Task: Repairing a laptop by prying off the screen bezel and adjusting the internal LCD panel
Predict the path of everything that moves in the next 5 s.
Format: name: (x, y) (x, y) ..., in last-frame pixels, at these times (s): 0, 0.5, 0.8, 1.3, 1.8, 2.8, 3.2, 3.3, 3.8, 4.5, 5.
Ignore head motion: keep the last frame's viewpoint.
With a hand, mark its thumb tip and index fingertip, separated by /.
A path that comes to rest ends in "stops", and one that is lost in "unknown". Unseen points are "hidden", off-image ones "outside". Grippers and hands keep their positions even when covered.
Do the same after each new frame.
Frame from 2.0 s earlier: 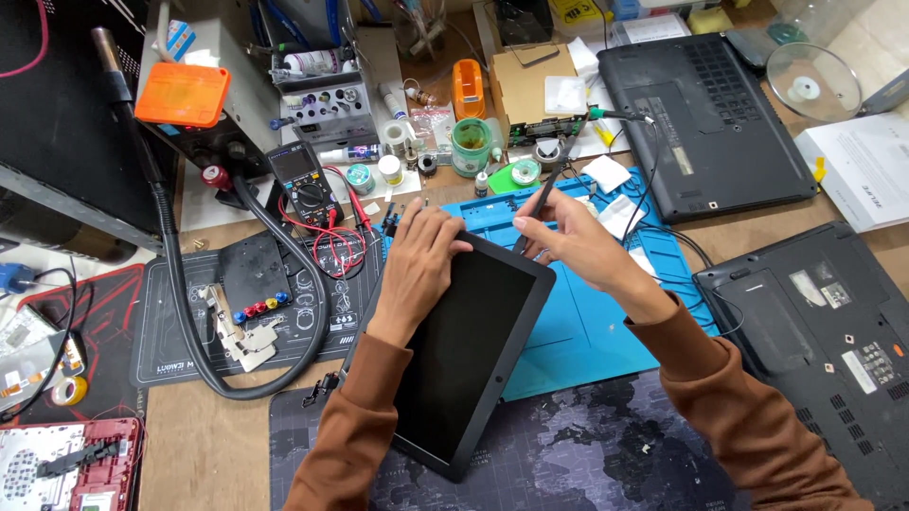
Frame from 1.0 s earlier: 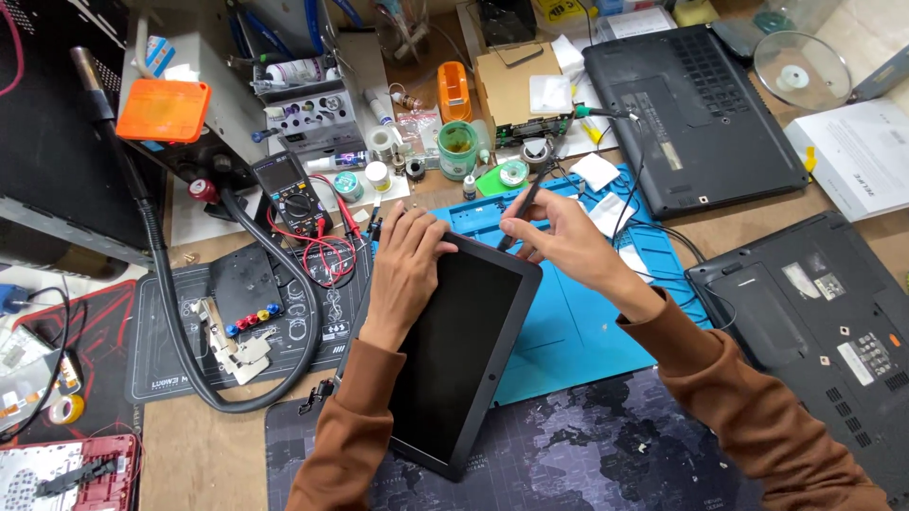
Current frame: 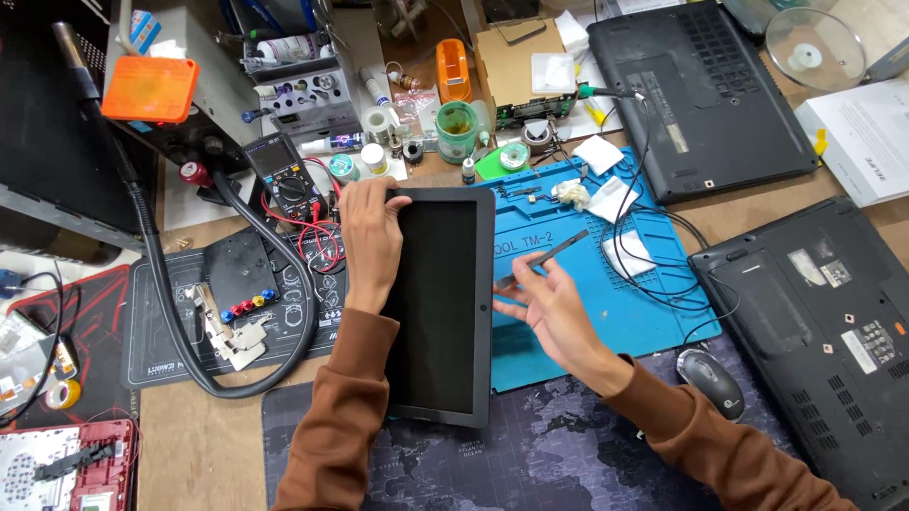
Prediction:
laptop LCD panel in red lid: (433, 305) (432, 299) (417, 302) (400, 315) (397, 314) (442, 310) (441, 308) (444, 309) (450, 320) (463, 314) (477, 319)
black Acer screen bezel: (484, 308) (465, 279) (437, 282) (416, 291) (410, 291) (496, 283) (496, 286) (500, 288) (490, 363) (485, 375) (486, 382)
flat black pry tool: (547, 255) (465, 212) (395, 211) (321, 229) (316, 269) (497, 254) (485, 274) (479, 287) (532, 358) (547, 298) (521, 246)
left hand: (410, 197)/(398, 189) (357, 201)/(357, 201) (346, 204)/(345, 197) (393, 211)/(363, 176) (378, 209)/(352, 175) (390, 285)/(342, 249) (387, 290)/(342, 258) (388, 290)/(343, 266) (425, 253)/(423, 217) (485, 258)/(491, 232) (463, 272)/(466, 246)
right hand: (517, 264)/(521, 265) (484, 213)/(485, 212) (438, 213)/(442, 213) (399, 228)/(410, 227) (409, 239)/(416, 242) (510, 250)/(513, 255) (496, 265)/(500, 268) (494, 275)/(499, 279) (508, 349)/(503, 358) (516, 323)/(517, 319) (552, 254)/(572, 216)

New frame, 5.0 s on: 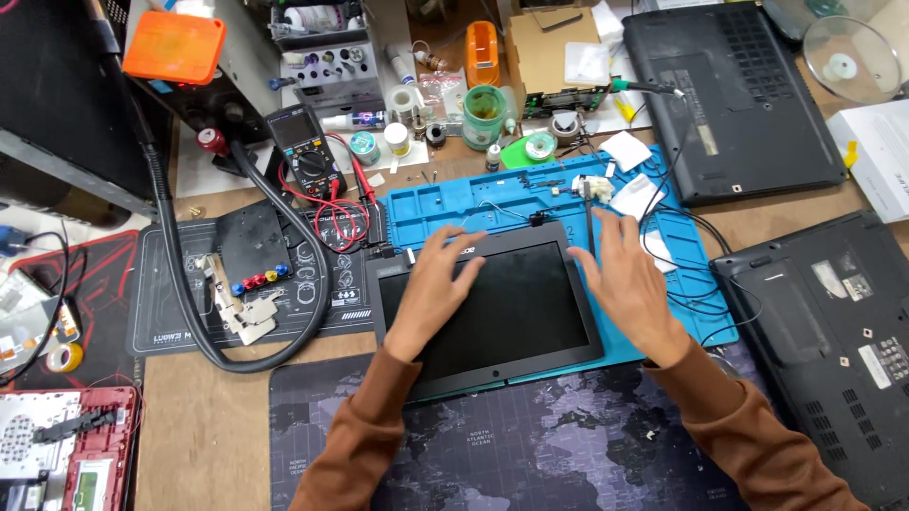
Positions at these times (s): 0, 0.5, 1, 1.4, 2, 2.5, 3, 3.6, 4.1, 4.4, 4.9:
black Acer screen bezel: (496, 373) (498, 371) (499, 360) (497, 374) (494, 376) (493, 377) (494, 376) (491, 381) (439, 376) (376, 371) (197, 422)
left hand: (480, 261)/(485, 235) (383, 290)/(365, 269) (376, 286)/(359, 266) (374, 278)/(357, 261) (374, 236)/(379, 246) (373, 236)/(377, 246) (382, 278)/(353, 254) (367, 284)/(356, 272) (294, 273)/(284, 252) (190, 284)/(191, 272) outside/(37, 352)
right hand: (572, 249)/(595, 212) (553, 256)/(568, 232) (564, 251)/(571, 225) (554, 253)/(553, 220) (540, 207)/(538, 213) (537, 203)/(540, 211) (549, 233)/(565, 203) (558, 251)/(565, 235) (530, 205)/(530, 178) (463, 199)/(458, 167) outside

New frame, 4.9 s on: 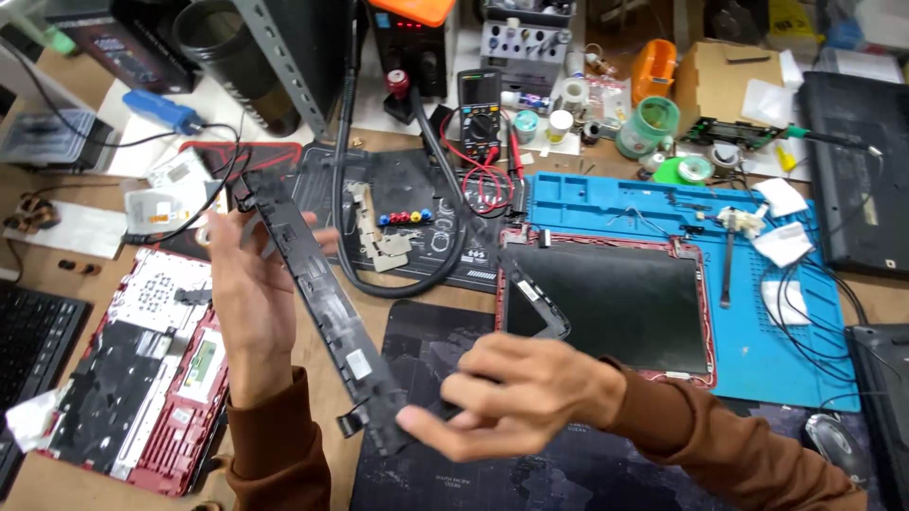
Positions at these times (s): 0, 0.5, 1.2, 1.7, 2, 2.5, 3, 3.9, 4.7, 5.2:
laptop LCD panel in red lid: (606, 305) (606, 305) (606, 305) (606, 305) (606, 305) (606, 305) (601, 309) (588, 311) stops
black Acer screen bezel: (405, 305) (307, 291) (159, 354) (157, 367) (157, 361) (211, 311) stops
left hand: (216, 215)/(271, 207) (201, 263)/(209, 249) (134, 287)/(110, 264) (138, 308)/(109, 282) (161, 291)/(128, 264) (273, 240)/(266, 217) (515, 237)/(519, 228) (505, 220)/(506, 203) (505, 212)/(510, 205) (515, 208)/(521, 202)
right hand: (444, 404)/(407, 414) (394, 325)/(379, 284) (233, 424)/(207, 389) (227, 430)/(207, 401) (224, 426)/(204, 395) (372, 352)/(359, 334) (625, 257)/(621, 226) (702, 225)/(697, 224) (711, 218)/(703, 216) (704, 225)/(697, 223)

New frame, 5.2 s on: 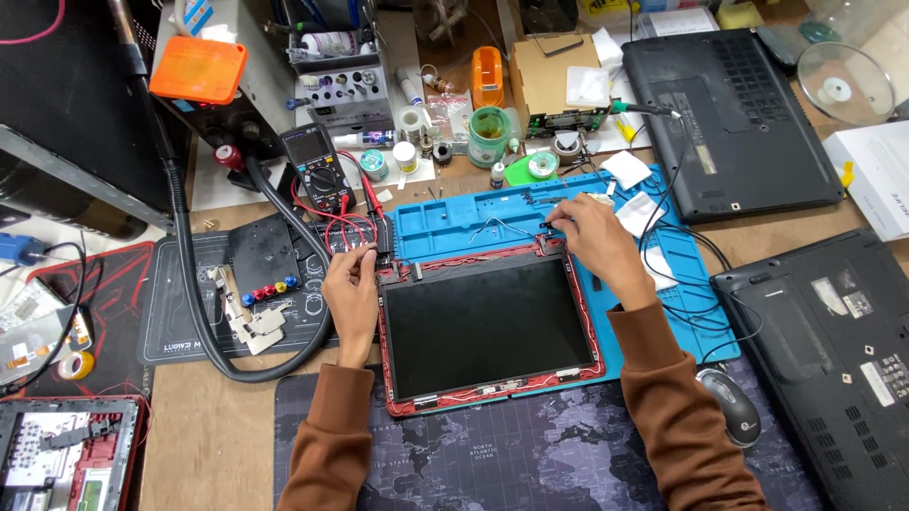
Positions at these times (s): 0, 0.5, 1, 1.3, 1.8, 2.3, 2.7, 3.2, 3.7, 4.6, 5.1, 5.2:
black screwdriver with blue cap: (298, 102) (298, 102) (298, 102) (298, 102) (298, 102) (296, 98) (297, 96) (373, 141) (385, 232) (380, 239) (362, 240) (357, 241)
left hand: (371, 255)/(376, 247) (351, 224)/(359, 215) (360, 225)/(367, 219) (359, 223)/(359, 214) (333, 227)/(342, 212) (331, 227)/(342, 211) (336, 226)/(346, 212) (349, 230)/(355, 218) (376, 275)/(373, 242) (388, 279)/(393, 270) stops
right hand: (556, 220)/(551, 219) (523, 217)/(519, 203) (576, 196)/(574, 183) (518, 189)/(519, 177) (310, 110)/(288, 78) (290, 101)/(288, 98) (294, 104)/(287, 98) (377, 139)/(390, 89) (389, 224)/(394, 198) (386, 231)/(384, 209) (350, 235)/(359, 218) (344, 241)/(343, 227)

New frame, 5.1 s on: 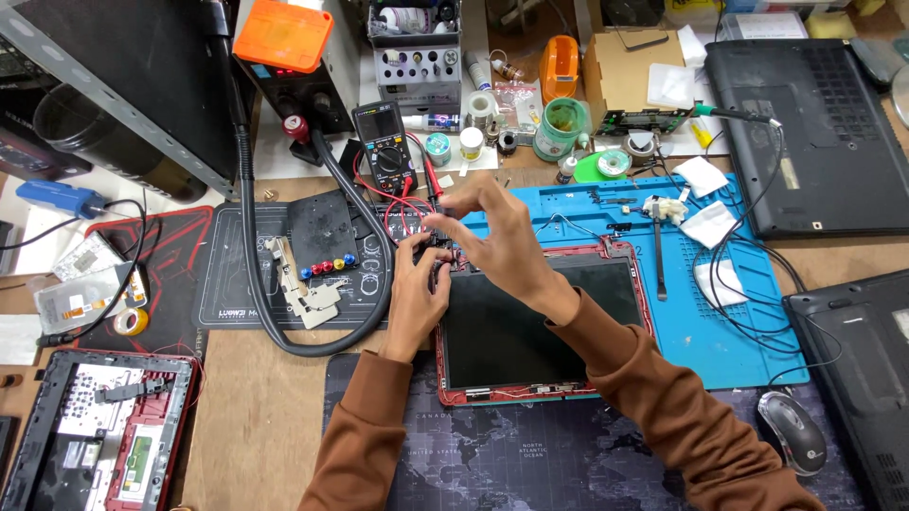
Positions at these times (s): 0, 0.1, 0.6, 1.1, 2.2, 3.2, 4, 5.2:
black screwdriver with blue cap: (443, 224) (438, 225) (439, 223) (440, 215) (437, 226) (565, 189) (714, 145) (754, 133)
left hand: (444, 266)/(448, 259) (447, 266)/(448, 258) (446, 265)/(448, 258) (447, 265)/(449, 257) (447, 265)/(448, 257) (459, 257)/(455, 238) (548, 194)/(550, 193) (517, 200)/(534, 185)
right hand: (430, 218)/(443, 201) (424, 224)/(426, 210) (434, 215)/(434, 195) (429, 224)/(440, 195) (446, 220)/(442, 198) (588, 168)/(637, 146) (745, 126)/(807, 114) (782, 115)/(848, 104)

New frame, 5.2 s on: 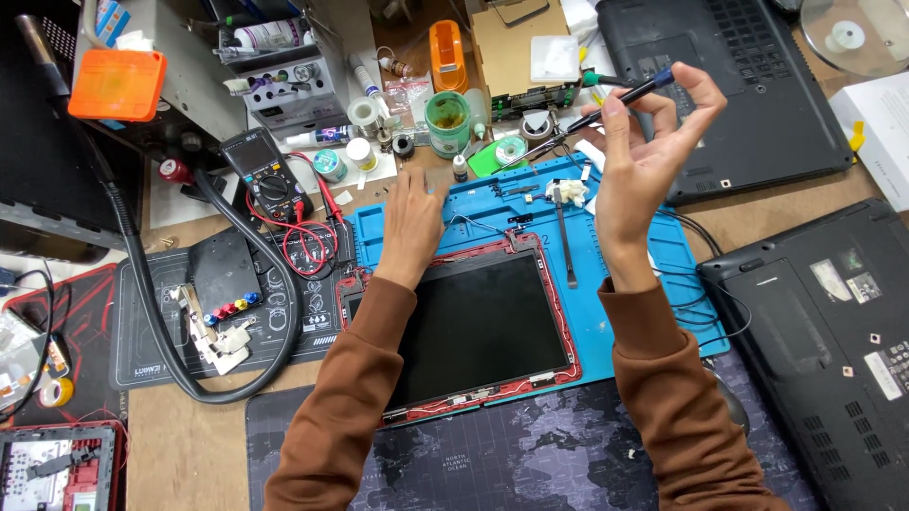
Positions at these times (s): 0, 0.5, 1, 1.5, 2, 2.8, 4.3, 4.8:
left hand: (422, 205)/(437, 187) (419, 210)/(435, 196) (427, 203)/(440, 195) (428, 201)/(434, 196) (430, 202)/(440, 210) (434, 192)/(435, 190) (439, 193)/(449, 193) (434, 191)/(441, 191)

